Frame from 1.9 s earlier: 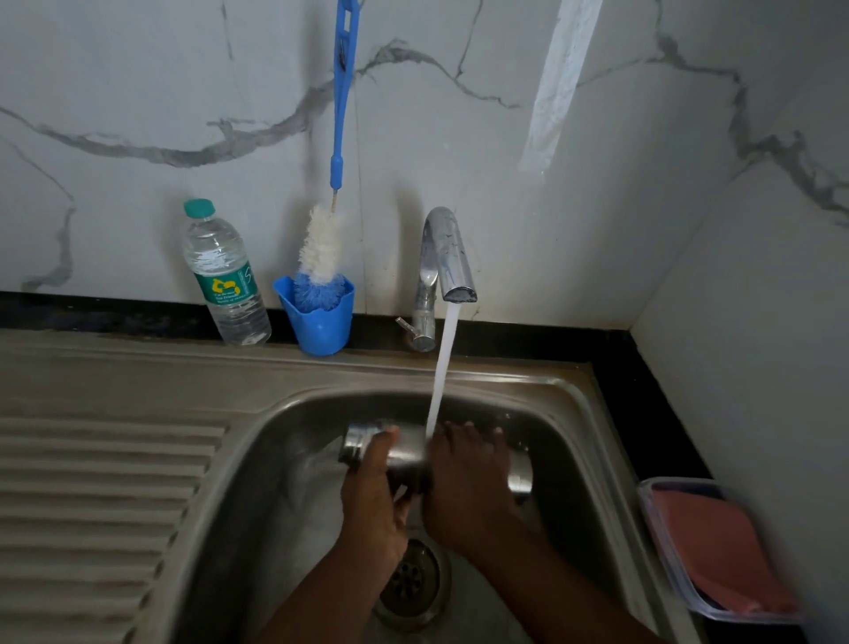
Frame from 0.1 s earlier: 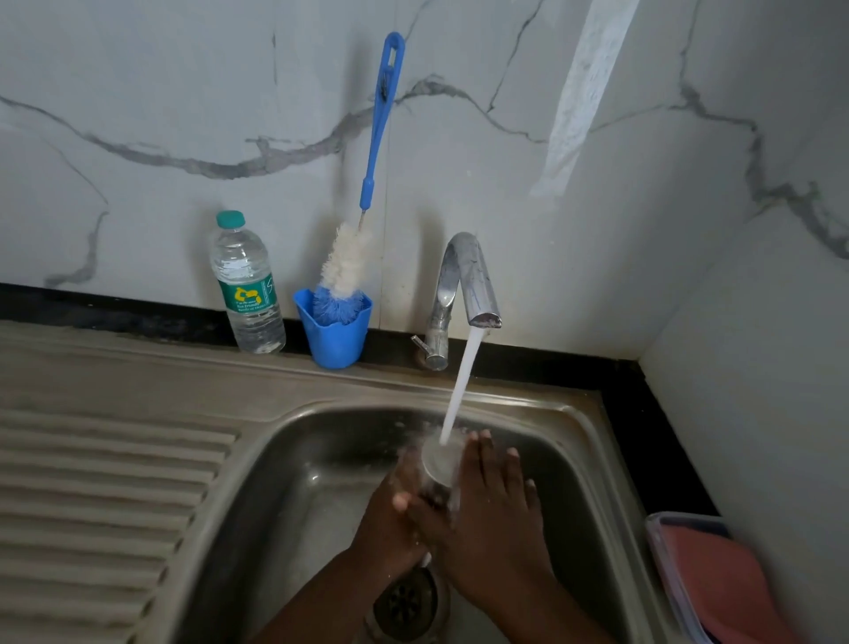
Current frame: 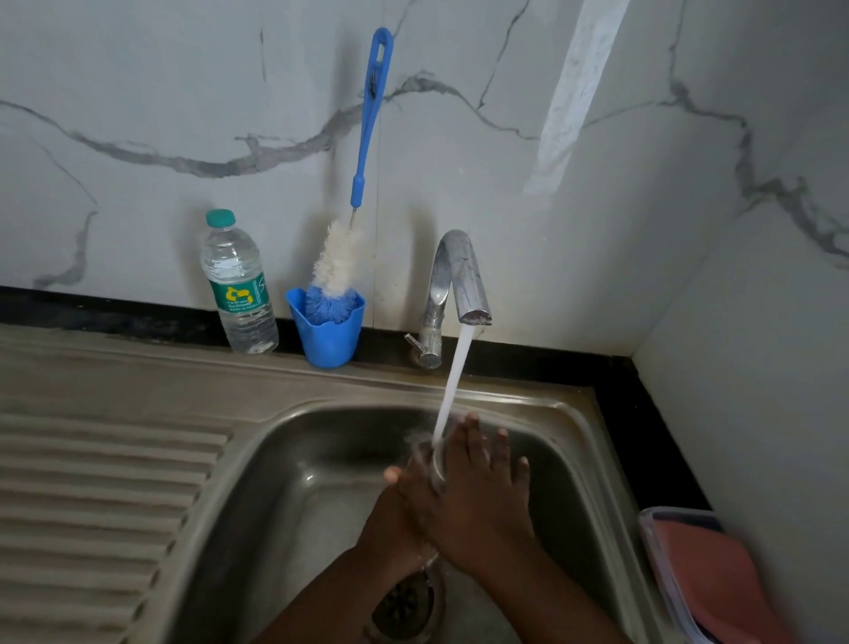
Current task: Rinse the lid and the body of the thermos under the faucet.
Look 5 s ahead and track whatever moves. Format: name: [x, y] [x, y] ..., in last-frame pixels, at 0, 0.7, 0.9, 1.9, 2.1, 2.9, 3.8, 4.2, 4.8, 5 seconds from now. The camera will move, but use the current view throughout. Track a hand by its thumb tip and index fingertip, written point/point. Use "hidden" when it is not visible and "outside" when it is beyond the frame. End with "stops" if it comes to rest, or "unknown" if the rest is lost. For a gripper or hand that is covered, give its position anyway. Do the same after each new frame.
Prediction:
steel thermos body: [436, 478] [433, 455] [435, 461] [457, 503] [495, 517] outside hidden hidden hidden hidden
left hand: [426, 504]/[430, 466] [448, 470]/[440, 423] [455, 462]/[448, 425] [482, 567]/[444, 442] [433, 588]/[382, 444] outside/[291, 540] outside outside outside unknown
right hand: [394, 467]/[457, 410] [391, 495]/[439, 412] [420, 476]/[471, 409] [428, 507]/[475, 435] [452, 460]/[521, 362] [510, 504]/[603, 263] unknown

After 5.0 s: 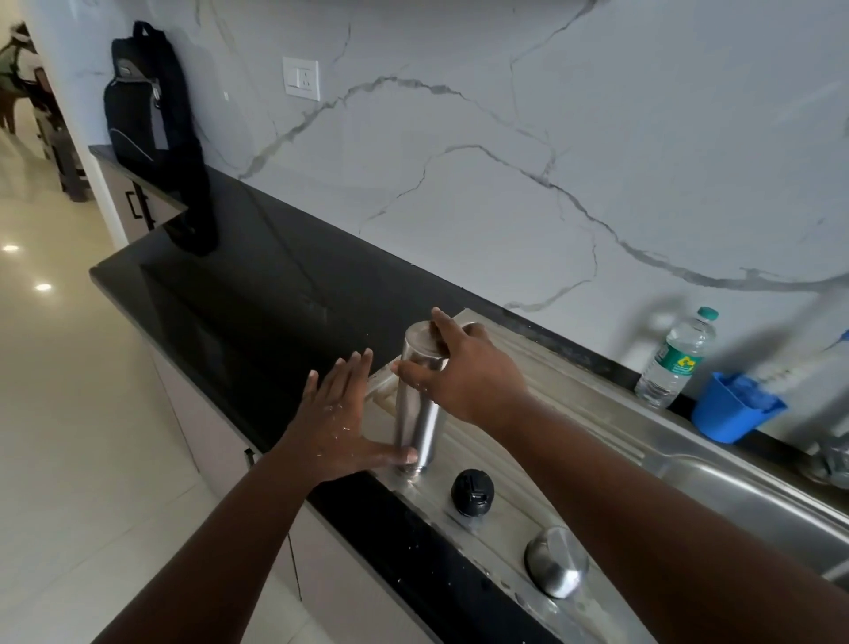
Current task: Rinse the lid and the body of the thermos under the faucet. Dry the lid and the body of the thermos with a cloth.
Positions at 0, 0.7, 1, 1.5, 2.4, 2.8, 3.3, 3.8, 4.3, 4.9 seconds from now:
steel thermos body: [421, 398] [446, 430] [446, 430] [446, 430] [446, 430] [446, 430] [446, 430] [446, 430] [446, 430] hidden
steel cup-shaped thermos lid: [556, 562] [556, 562] [556, 562] [556, 562] [556, 562] [556, 562] [565, 556] [574, 549] [832, 628] outside
chrome faucet handle: [848, 467] [848, 467] [848, 467] [842, 462] [831, 468] stops
left hand: [416, 458]/[364, 346] [805, 555]/[743, 446] outside/[797, 510] [829, 589]/[796, 495] [844, 619]/[802, 516] outside/[761, 531] [658, 612]/[625, 497] [601, 587]/[573, 515] outside/[828, 584] outside
right hand: [394, 361]/[435, 301] [769, 520]/[770, 488] outside [843, 454]/outside [835, 538]/[831, 536] [825, 640]/[825, 603] outside/[737, 597] outside/[765, 623] outside outside

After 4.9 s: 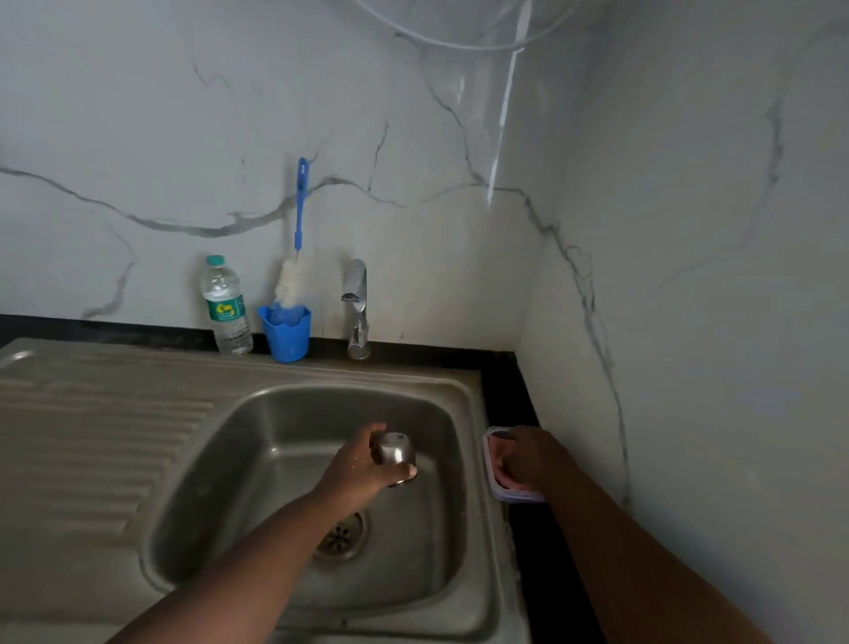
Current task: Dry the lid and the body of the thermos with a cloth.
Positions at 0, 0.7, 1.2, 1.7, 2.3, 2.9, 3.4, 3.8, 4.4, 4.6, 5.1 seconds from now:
steel cup-shaped thermos lid: [393, 453] [389, 456] [366, 441] [331, 413] [291, 406] [273, 394] [283, 399] [286, 401] [296, 414] [305, 397] [306, 384]
pink cloth: [505, 465] [519, 468] [504, 437] [334, 401] [262, 368] [253, 369] [238, 361] [248, 369] [268, 365] [288, 372] [276, 369]
left hand: [418, 477]/[386, 427] [403, 469]/[383, 434] [374, 440]/[366, 435] [332, 382]/[342, 396] [279, 362]/[313, 375] [250, 352]/[296, 368] [259, 333]/[314, 366] [273, 358]/[306, 379] [291, 344]/[328, 375] [292, 355]/[322, 376] [287, 356]/[315, 370]
right hand: [506, 459]/[507, 446] [509, 451]/[525, 441] [518, 407]/[526, 411] [359, 365]/[347, 357] [244, 375]/[289, 344] [265, 377]/[254, 348] [251, 388]/[243, 350] [267, 394]/[255, 361] [285, 397]/[273, 364] [301, 373]/[294, 353] [291, 359]/[288, 343]

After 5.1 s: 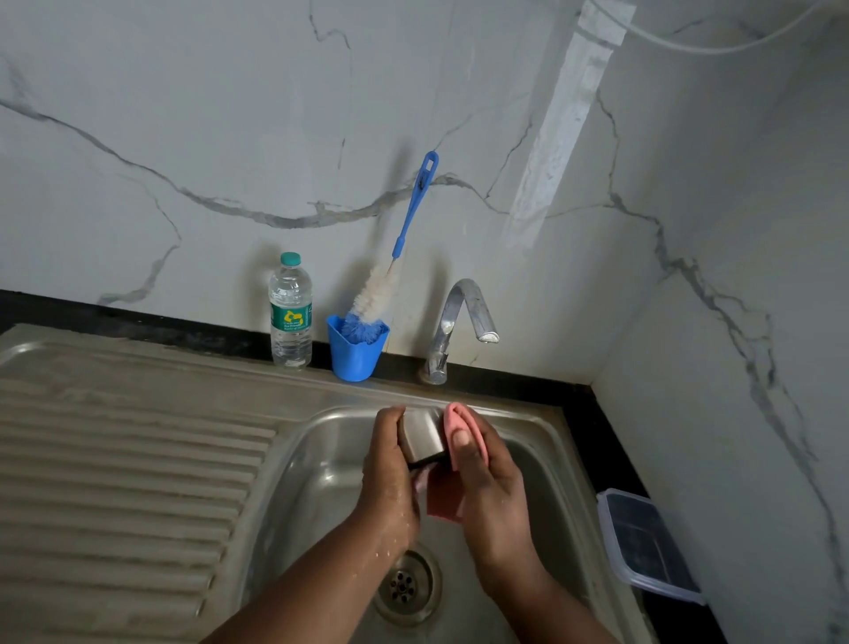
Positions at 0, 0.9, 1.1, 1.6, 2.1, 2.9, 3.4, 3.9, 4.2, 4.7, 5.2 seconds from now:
steel cup-shaped thermos lid: [422, 436] [483, 443] [547, 523] [455, 516] [437, 520] [465, 504] [438, 481] [450, 473] [453, 484] [456, 468] [459, 478]
pink cloth: [458, 454] [525, 464] [570, 467] [479, 483] [467, 501] [495, 486] [483, 483] [481, 477] [477, 487] [479, 488] [498, 458]
left hand: [409, 404]/[442, 424] [465, 383]/[511, 433] [538, 446]/[540, 477] [433, 454]/[444, 471] [432, 455]/[447, 474] [477, 470]/[475, 485] [431, 447]/[441, 465] [465, 459]/[462, 463] [460, 466]/[469, 474] [463, 452]/[453, 457] [483, 456]/[484, 465]
right hand: [450, 428]/[443, 404] [521, 499]/[509, 450] [560, 466]/[559, 441] [471, 480]/[464, 470] [458, 498]/[451, 480] [492, 477]/[483, 467] [481, 480]/[478, 457] [468, 498]/[452, 474] [453, 512]/[430, 501] [451, 504]/[439, 485] [466, 510]/[455, 482]

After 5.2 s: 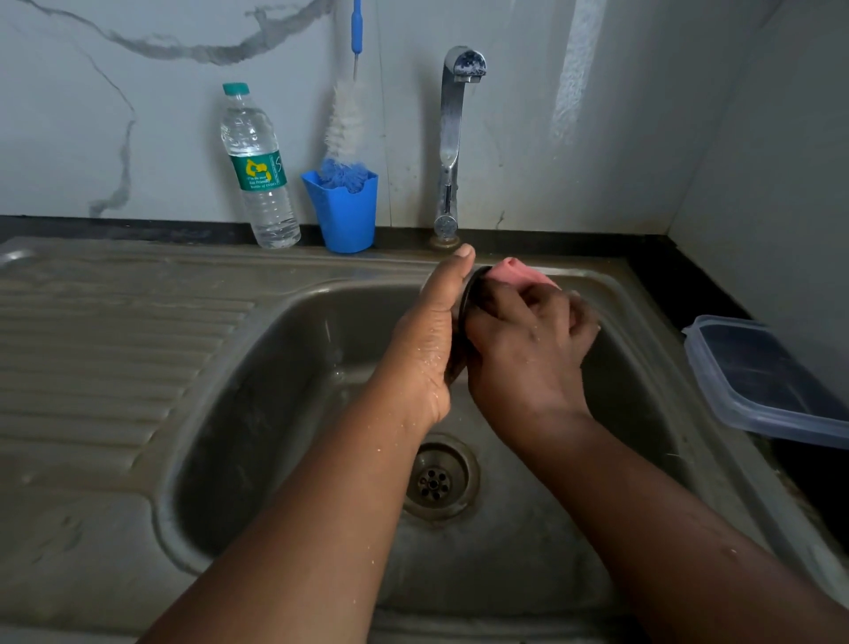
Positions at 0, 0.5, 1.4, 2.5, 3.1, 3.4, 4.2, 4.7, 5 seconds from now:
steel cup-shaped thermos lid: [462, 303] [470, 295] [481, 298] [475, 312] [482, 304] [480, 291] [470, 291] [486, 304] [481, 290]
pink cloth: [519, 276] [470, 378] [473, 375] [504, 313] [512, 311] [469, 365] [467, 370] [498, 321] [479, 364]
left hand: [486, 252]/[502, 291] [511, 296]/[485, 282] [490, 294]/[473, 274] [501, 273]/[484, 296] [497, 275]/[483, 297] [498, 288]/[482, 276] [488, 293]/[499, 291] [511, 275]/[489, 301] [497, 291]/[494, 292]
right hand: [481, 352]/[462, 318] [461, 336]/[446, 324] [465, 338]/[457, 312] [485, 333]/[458, 328] [497, 334]/[472, 320] [468, 323]/[459, 295] [462, 320]/[441, 296] [484, 325]/[463, 314] [472, 317]/[465, 301]

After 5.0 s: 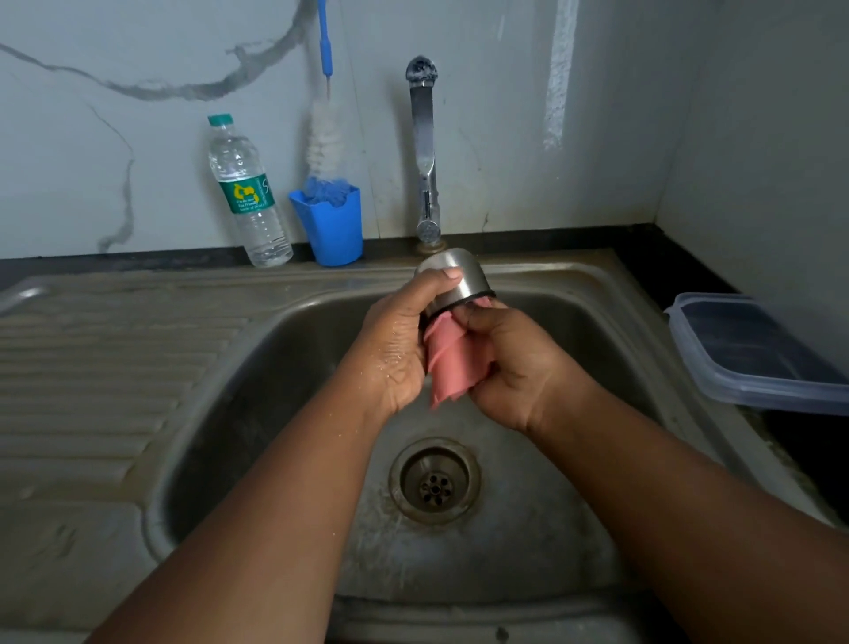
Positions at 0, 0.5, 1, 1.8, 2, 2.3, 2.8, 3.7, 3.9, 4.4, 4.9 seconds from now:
steel cup-shaped thermos lid: [454, 283] [455, 302] [459, 311] [452, 290] [442, 300] [399, 296] [390, 297] [102, 412] outside outside outside
pink cloth: [456, 356] [474, 313] [477, 321] [456, 358] [453, 367] [450, 338] [456, 299] [403, 354] [300, 333] outside outside
left hand: [467, 282]/[469, 285] [460, 275]/[450, 301] [472, 266]/[453, 302] [463, 287]/[461, 284] [478, 269]/[466, 295] [420, 259]/[423, 280] [422, 276]/[387, 277] [226, 435]/[134, 383] [88, 487]/outside outside outside
right hand: [446, 310]/[438, 295] [462, 326]/[445, 309] [460, 328]/[444, 313] [443, 314]/[435, 299] [440, 321]/[430, 310] [445, 314]/[432, 297] [452, 297]/[445, 283] [408, 345]/[384, 316] [314, 344]/[277, 311] outside outside

